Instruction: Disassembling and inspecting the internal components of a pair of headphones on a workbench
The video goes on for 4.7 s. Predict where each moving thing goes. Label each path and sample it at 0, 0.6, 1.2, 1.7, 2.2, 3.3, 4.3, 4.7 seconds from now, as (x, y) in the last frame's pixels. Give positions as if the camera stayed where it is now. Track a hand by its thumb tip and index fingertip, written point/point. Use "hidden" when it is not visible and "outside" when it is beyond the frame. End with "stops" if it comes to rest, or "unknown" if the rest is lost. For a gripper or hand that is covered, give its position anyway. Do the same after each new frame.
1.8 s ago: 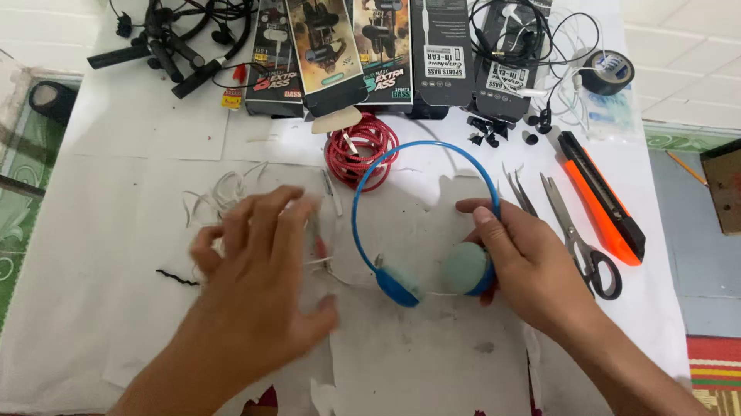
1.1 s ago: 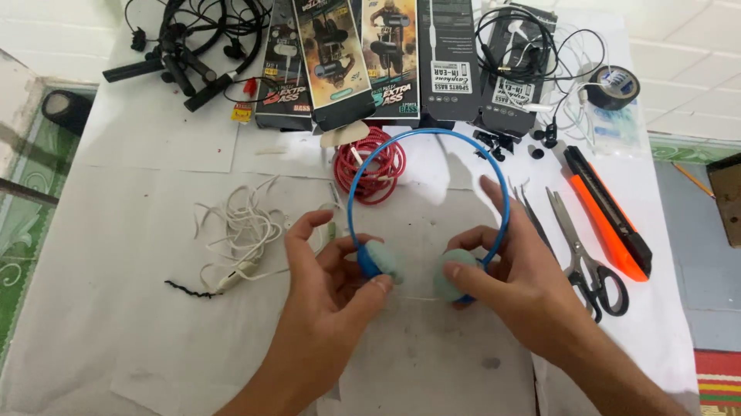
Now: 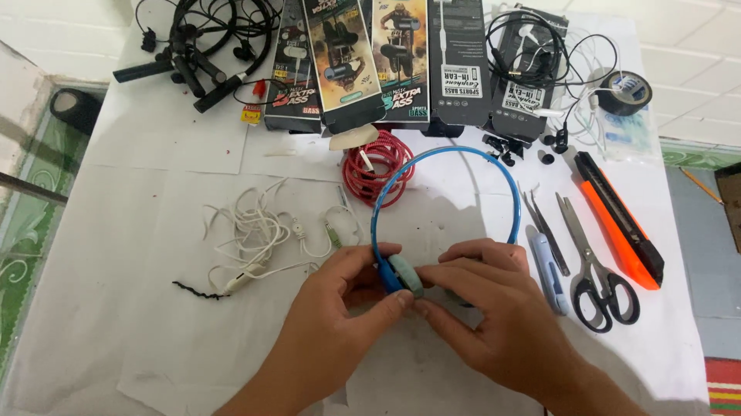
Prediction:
blue headphones frame: (445, 211) (434, 218) (439, 217) (440, 215) (419, 220) (409, 228) stops
pale green earpad with black speaker driver: (405, 274) (441, 254) (437, 249) (415, 234) stops
pale green earpad with yellow foam lining: hidden hidden (458, 286) (461, 278) (449, 280) (426, 304) (436, 299) (438, 292)
left hand: (406, 294)/(403, 249) (405, 292)/(363, 215) (404, 306)/(403, 262) (403, 305)/(407, 261) (426, 319)/(423, 302) (409, 312)/(432, 283) (403, 314)/(430, 276) (415, 304)/(426, 286)
right hand: (420, 306)/(418, 275) (469, 262)/(472, 250) (467, 253)/(467, 243) (456, 287)/(457, 250) (433, 314)/(443, 247) (423, 331)/(446, 307) (425, 325)/(422, 281) (422, 319)/(411, 257)

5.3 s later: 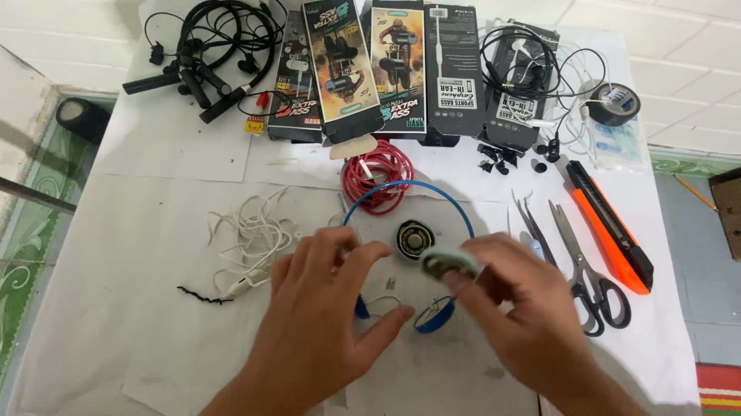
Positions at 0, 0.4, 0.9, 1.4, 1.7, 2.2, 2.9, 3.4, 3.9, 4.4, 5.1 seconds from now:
blue headphones frame: (409, 243) (415, 250) (328, 175) (225, 163) stops
pale green earpad with yellow foam lining: (449, 261) (508, 220) (508, 223) (468, 247) (457, 256) (456, 256) (440, 265) stops
round speaker driver with cream rim: (447, 268) (509, 221) (509, 223) (468, 247) (457, 256) (456, 256) (440, 265) stops
small white strip: (343, 206) (343, 206) (343, 206) (343, 206) (343, 206) (343, 206) hidden hidden hidden hidden (428, 306)
left hand: (407, 313)/(387, 253) (395, 328)/(369, 262) (311, 268)/(289, 247) (239, 216)/(201, 217) (267, 211)/(245, 173) (426, 370)/(409, 365) (344, 251)/(334, 201) (335, 254)/(347, 204) (310, 239)/(329, 224) (323, 236)/(333, 231) (403, 305)/(403, 318)
right hand: (448, 280)/(440, 275) (514, 228)/(505, 206) (523, 234)/(512, 202) (479, 253)/(474, 239) (471, 258)/(453, 233) (469, 263)/(461, 237) (462, 270)/(455, 249) (461, 273)/(454, 246) (458, 274)/(452, 249) (462, 271)/(456, 242) (433, 309)/(441, 320)

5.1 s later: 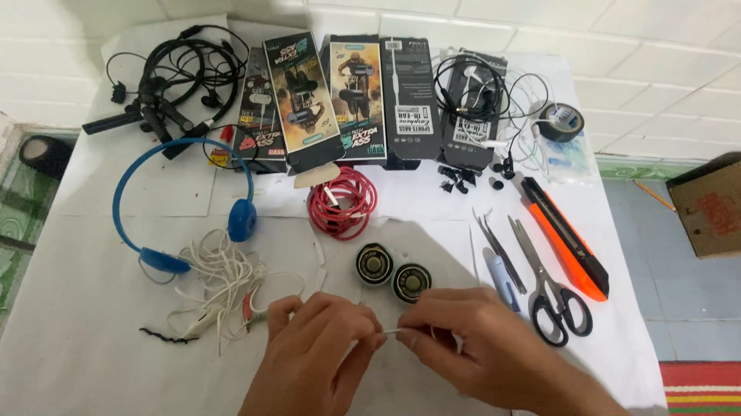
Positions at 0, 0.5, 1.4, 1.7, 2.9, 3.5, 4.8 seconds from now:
pale green earpad with yellow foam lining: (411, 283) (411, 283) (383, 310) (381, 311) (381, 315) (387, 325) (384, 307)
round speaker driver with cream rim: (411, 283) (411, 283) (384, 311) (382, 313) (382, 317) (386, 326) (384, 309)
small white strip: (391, 333) (473, 196) stops
left hand: (369, 333)/(368, 347) (368, 343)/(376, 323) (366, 316)/(383, 305) (373, 316)/(377, 296) (368, 315)/(381, 291) (368, 315)/(392, 298) (375, 312)/(379, 283)
right hand: (397, 335)/(407, 345) (501, 238)/(495, 214) (394, 312)/(399, 304) (402, 309)/(398, 308) (405, 317)/(396, 327) (401, 329)/(393, 344) (404, 311)/(406, 334)

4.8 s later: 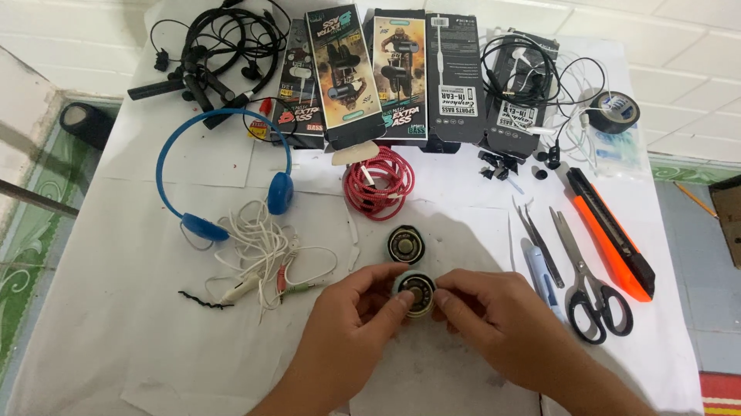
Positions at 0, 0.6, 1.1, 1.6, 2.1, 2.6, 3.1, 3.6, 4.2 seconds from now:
pale green earpad with yellow foam lining: (415, 292) (415, 297) (410, 298) (422, 309) (420, 308) (420, 309) (424, 315) (415, 310) (420, 306)
round speaker driver with cream rim: (415, 295) (413, 298) (409, 298) (426, 313) (424, 311) (423, 316) (423, 321) (411, 314) (397, 305)
left hand: (410, 296)/(413, 267) (401, 283)/(414, 271) (396, 285)/(393, 282) (426, 307)/(432, 286) (423, 311)/(418, 288) (421, 308)/(424, 294) (423, 313)/(427, 294) (437, 325)/(425, 279) (408, 313)/(419, 268)
right hand: (437, 297)/(437, 321) (440, 312)/(448, 331) (434, 312)/(436, 328) (446, 316)/(434, 325) (443, 317)/(441, 329) (447, 321)/(446, 335) (446, 325)/(464, 339) (425, 327)/(432, 320) (434, 309)/(440, 321)

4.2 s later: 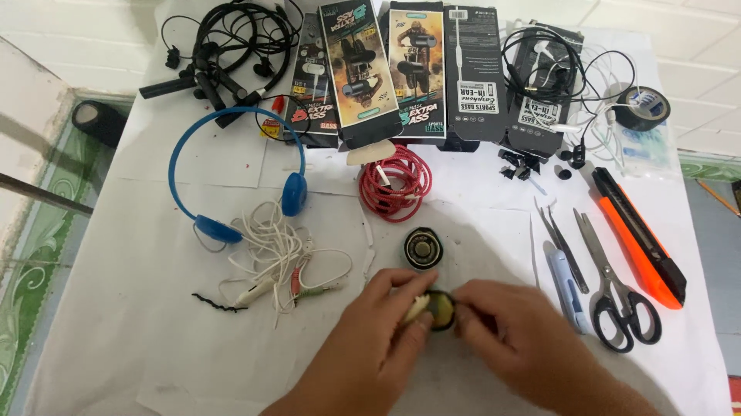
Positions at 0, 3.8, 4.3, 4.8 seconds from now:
pale green earpad with yellow foam lining: (438, 310) (510, 229) stops
round speaker driver with cream rim: (416, 309) (439, 310) (449, 311) (449, 305)
right hand: (453, 313)/(459, 325) (435, 346)/(444, 293) (454, 332)/(442, 298) (450, 316)/(439, 299)

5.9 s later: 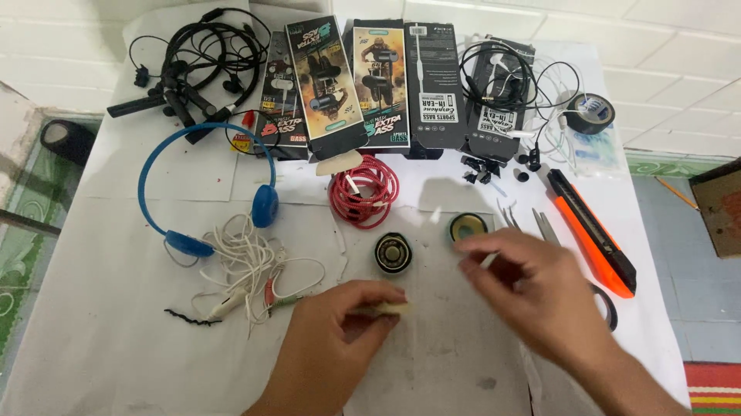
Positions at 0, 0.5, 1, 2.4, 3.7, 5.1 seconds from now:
pale green earpad with black speaker driver: (393, 253) (393, 253) (393, 253) (361, 257) (354, 233) (354, 233)
pale green earpad with yellow foam lining: (468, 229) (468, 229) (429, 255) (432, 238) (423, 256) (407, 283)
round speaker driver with cream rim: (386, 309) (402, 300) (412, 288) (412, 288) (412, 288) (402, 311)
left hand: (396, 316)/(406, 295) (389, 329)/(414, 301) (398, 313)/(399, 284) (370, 294)/(365, 267) (400, 300)/(396, 260) (393, 297)/(411, 307)
right hand: (466, 267)/(457, 255) (520, 247)/(518, 242) (431, 285)/(431, 277) (439, 276)/(434, 242) (436, 269)/(427, 258) (418, 297)/(399, 288)

